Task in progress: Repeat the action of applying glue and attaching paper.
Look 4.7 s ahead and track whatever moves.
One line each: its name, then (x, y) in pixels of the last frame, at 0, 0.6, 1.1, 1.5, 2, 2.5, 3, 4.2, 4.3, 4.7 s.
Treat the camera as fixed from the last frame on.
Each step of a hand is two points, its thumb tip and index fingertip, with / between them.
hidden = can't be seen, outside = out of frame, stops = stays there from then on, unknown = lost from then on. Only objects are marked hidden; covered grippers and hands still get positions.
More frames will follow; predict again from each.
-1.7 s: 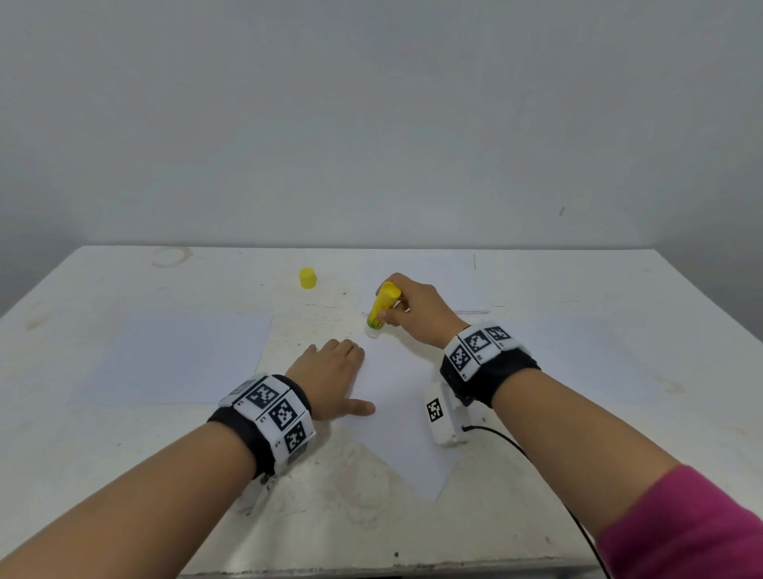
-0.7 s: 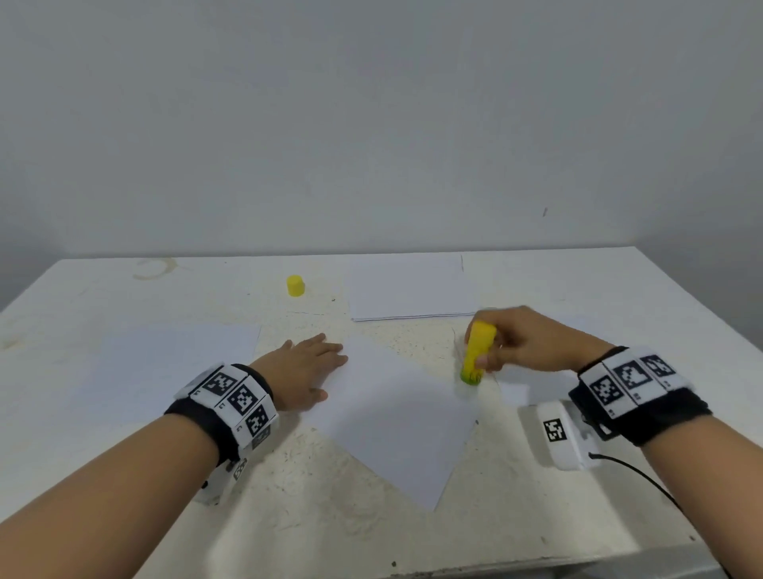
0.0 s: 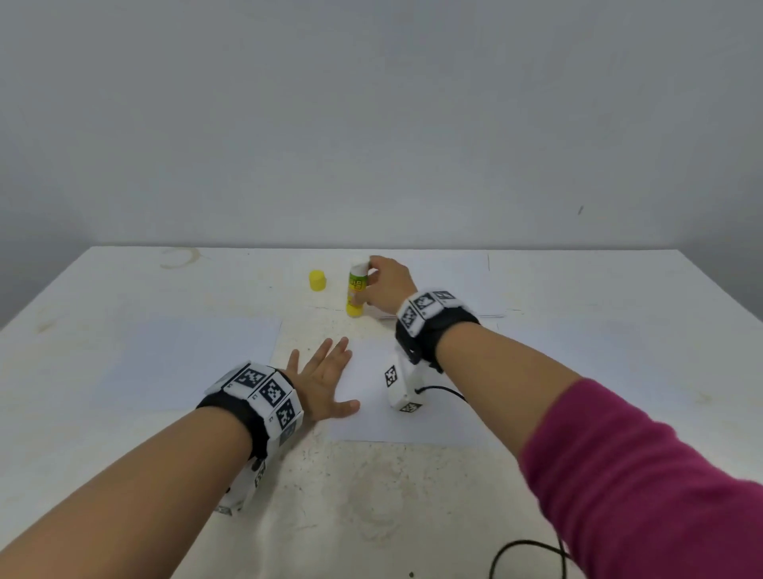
yellow glue stick: (356, 290) (330, 289) stops
white paper sheet: (399, 406) (434, 387) (434, 387) (434, 387) (434, 387) (434, 387) hidden hidden hidden hidden
white paper sheet: (584, 361) (584, 361) (584, 361) (626, 371) (606, 356) (515, 359) (438, 373) (439, 377) (437, 378) (430, 377)
left hand: (357, 404)/(347, 348) (365, 407)/(352, 345) (370, 413)/(350, 344) (358, 415)/(349, 343) (360, 418)/(350, 346) (364, 417)/(348, 343) (373, 423)/(355, 347) (378, 426)/(352, 344) (374, 416)/(350, 343) (367, 419)/(334, 335)
right hand: (351, 302)/(359, 276) (331, 316)/(337, 269) (509, 391)/(523, 318) (541, 426)/(553, 339) (560, 360)/(564, 332) (429, 369)/(449, 320) (356, 377)/(391, 341) (360, 393)/(390, 348) (360, 393)/(384, 353) (357, 395)/(379, 364)

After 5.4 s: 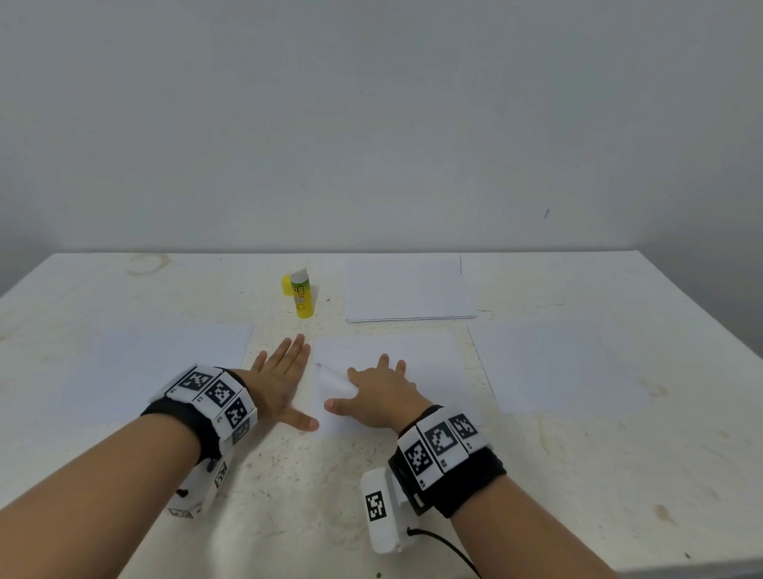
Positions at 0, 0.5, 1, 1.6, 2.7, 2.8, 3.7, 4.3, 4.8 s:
white paper sheet: (391, 380) (391, 378) (389, 381) (390, 382) (382, 383) (382, 383) (377, 420) stops
left hand: (329, 420)/(306, 343) (327, 422)/(306, 344) (323, 420)/(306, 346) (316, 398)/(303, 344) (315, 444)/(321, 342) (314, 446)/(321, 343) (360, 393)/(358, 378) (349, 428)/(335, 343) (340, 386)/(315, 358)
right hand: (326, 402)/(354, 365) (323, 402)/(353, 363) (316, 405)/(355, 363) (344, 420)/(354, 369) (362, 424)/(365, 339) (393, 422)/(395, 336) (365, 395)/(390, 366) (367, 413)/(367, 342) (383, 392)/(388, 359)

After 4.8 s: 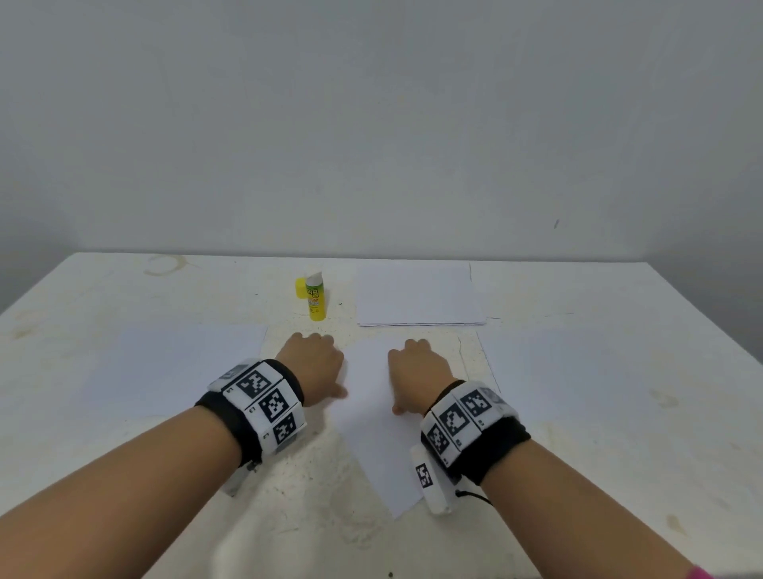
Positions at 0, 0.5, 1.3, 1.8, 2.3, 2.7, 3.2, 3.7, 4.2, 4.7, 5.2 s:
white paper sheet: (387, 418) (387, 394) (386, 399) (372, 425) (379, 423) (385, 399) (389, 396) (390, 393) (399, 367) (421, 281) (414, 290)
left hand: (352, 388)/(328, 360) (342, 419)/(332, 347) (354, 387)/(314, 370) (351, 435)/(351, 345) (365, 406)/(330, 373) (359, 419)/(340, 348) (344, 435)/(335, 348) (345, 436)/(326, 344) (361, 425)/(318, 342) (350, 425)/(319, 342) (348, 424)/(321, 342)
right hand: (394, 395)/(399, 363) (344, 421)/(345, 357) (415, 397)/(429, 347) (373, 403)/(361, 354) (380, 405)/(392, 349) (364, 399)/(352, 356) (438, 436)/(441, 345) (427, 400)/(444, 317) (451, 380)/(438, 362) (464, 287)/(452, 275) (456, 308)/(453, 284)

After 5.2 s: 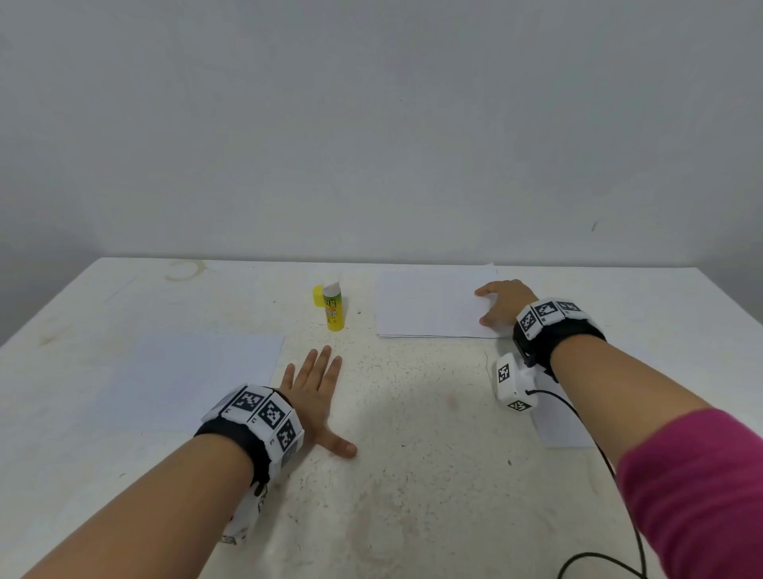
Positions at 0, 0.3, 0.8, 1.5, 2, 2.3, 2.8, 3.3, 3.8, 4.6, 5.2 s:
yellow glue stick: (334, 307) (334, 307) (334, 307) (334, 307) (334, 307) (334, 307) (334, 307) (334, 307) (333, 308) (453, 321) (458, 363)
white paper sheet: (193, 378) (193, 378) (193, 378) (193, 378) (182, 381) (179, 364) (374, 400) (379, 403) (384, 410) (397, 399) (394, 402)
left hand: (365, 451)/(339, 354) (365, 454)/(338, 355) (357, 454)/(333, 355) (300, 401)/(272, 333) (246, 392)/(232, 373) (214, 337)/(218, 331) (455, 424)/(415, 398) (379, 428)/(392, 372) (377, 433)/(382, 384) (403, 429)/(396, 375) (400, 428)/(397, 372)
right hand: (481, 318)/(479, 292) (479, 318)/(478, 296) (489, 415)/(535, 355) (489, 476)/(535, 369) (489, 473)/(535, 369) (490, 474)/(533, 367) (486, 453)/(532, 364) (450, 335)/(488, 335) (324, 314)/(337, 297) (444, 342)/(446, 314) (454, 379)/(448, 359)

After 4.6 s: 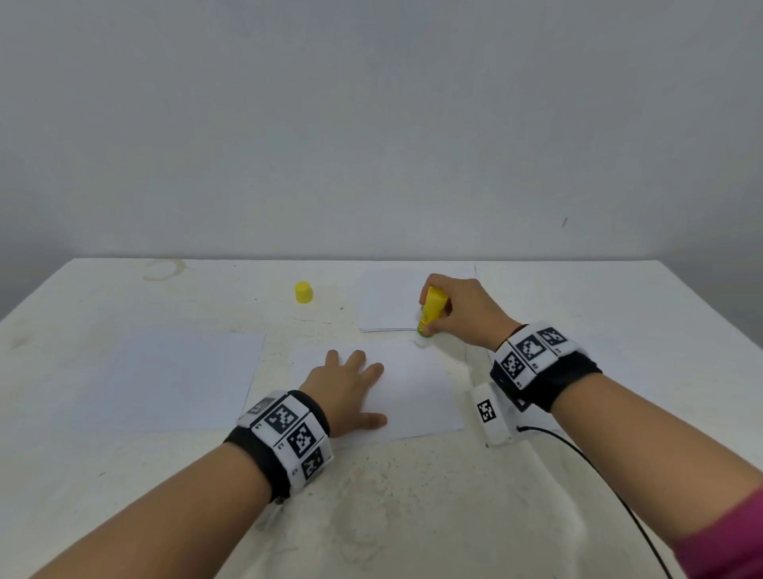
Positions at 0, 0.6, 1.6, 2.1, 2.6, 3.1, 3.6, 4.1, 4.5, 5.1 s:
yellow glue stick: (432, 313) (437, 352) (452, 332) (384, 326) (451, 372) (488, 358) (468, 333) (423, 329) (459, 367) (449, 326)
white paper sheet: (379, 390) (377, 394) (393, 430) (405, 427) (414, 428) (415, 430) (382, 427) (381, 429) (384, 429) (381, 441)
left hand: (386, 418)/(378, 367) (383, 417)/(380, 364) (378, 429)/(380, 381) (394, 431)/(371, 382) (386, 431)/(397, 368) (386, 433)/(390, 379) (387, 439)/(394, 383) (397, 438)/(387, 377) (395, 438)/(414, 366) (387, 428)/(376, 376)
right hand: (423, 333)/(425, 306) (434, 368)/(428, 349) (439, 325)/(454, 311) (375, 333)/(378, 312) (442, 380)/(440, 358) (476, 362)/(485, 342) (455, 331)/(468, 318) (413, 336)/(418, 316) (449, 378)/(448, 354) (438, 329)/(446, 311)

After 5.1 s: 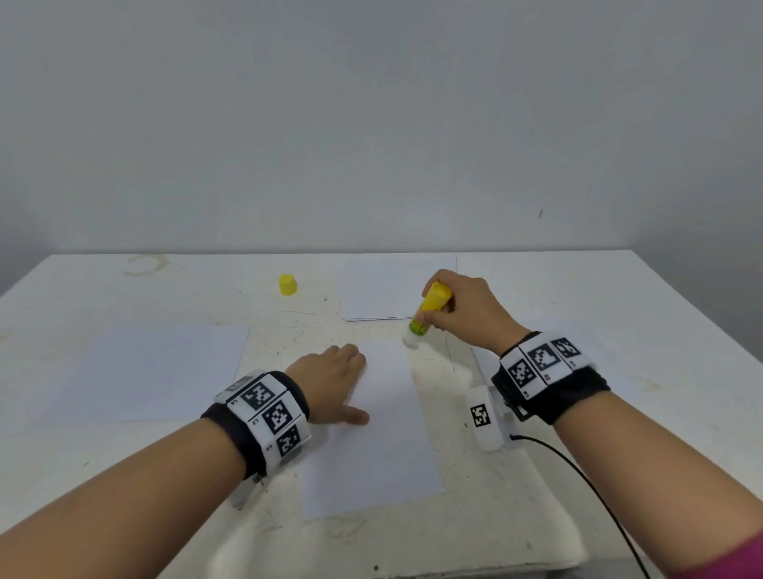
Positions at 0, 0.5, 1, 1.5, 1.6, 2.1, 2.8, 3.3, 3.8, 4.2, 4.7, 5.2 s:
yellow glue stick: (428, 312) (362, 316) (427, 355) (473, 371) (472, 349) (391, 272) (287, 291) stops
white paper sheet: (364, 424) (387, 421) (393, 414) (388, 415) (387, 415) (370, 385) stops
white paper sheet: (566, 340) (566, 340) (566, 340) (566, 340) (566, 340) (566, 340) (566, 340) (566, 340) (566, 340) (541, 351) (502, 334) (495, 350)
left hand: (370, 412)/(359, 363) (356, 392)/(345, 358) (341, 389)/(344, 350) (322, 380)/(347, 341) (323, 388)/(342, 347) (335, 419)/(312, 362) (320, 408)/(315, 345) (322, 405)/(313, 349) (326, 414)/(310, 351) (315, 415)/(310, 351) stops
right hand: (417, 315)/(425, 298) (351, 324)/(357, 303) (420, 368)/(416, 345) (465, 385)/(461, 363) (466, 358)/(467, 338) (393, 267)/(382, 274) (286, 294)/(293, 281) (291, 296)/(308, 265) (489, 405)/(522, 328) (502, 375)/(517, 334) (437, 325)/(456, 315) (442, 378)/(454, 363)

